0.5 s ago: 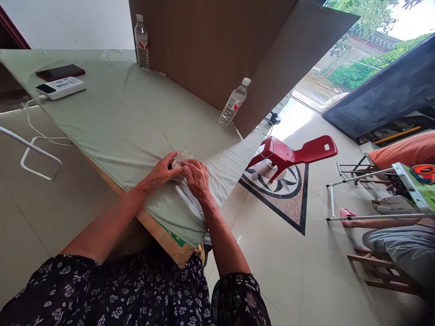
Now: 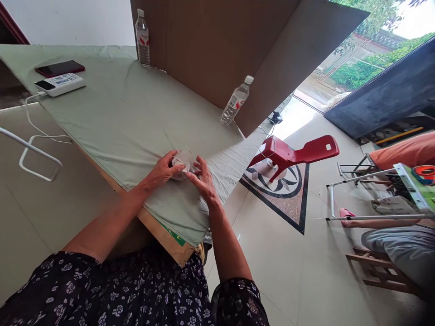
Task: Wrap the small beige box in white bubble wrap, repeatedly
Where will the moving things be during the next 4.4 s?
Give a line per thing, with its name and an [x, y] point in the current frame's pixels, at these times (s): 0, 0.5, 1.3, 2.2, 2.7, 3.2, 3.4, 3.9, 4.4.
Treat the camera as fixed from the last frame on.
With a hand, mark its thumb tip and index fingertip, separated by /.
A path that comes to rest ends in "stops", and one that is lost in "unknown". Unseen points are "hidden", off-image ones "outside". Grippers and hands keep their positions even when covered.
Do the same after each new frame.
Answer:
left hand: [186, 165]/[183, 154] [182, 161]/[181, 153] [182, 166]/[178, 151] [181, 163]/[177, 150] [176, 159]/[177, 152] [177, 163]/[177, 151] [178, 163]/[177, 151] [172, 160]/[172, 152] [143, 197]/[148, 189]
right hand: [186, 171]/[194, 154] [180, 171]/[193, 151] [188, 159]/[190, 152] [183, 161]/[182, 162] [180, 174]/[176, 169] [175, 174]/[185, 152] [174, 175]/[181, 157] [180, 167]/[188, 152] [185, 166]/[185, 156]

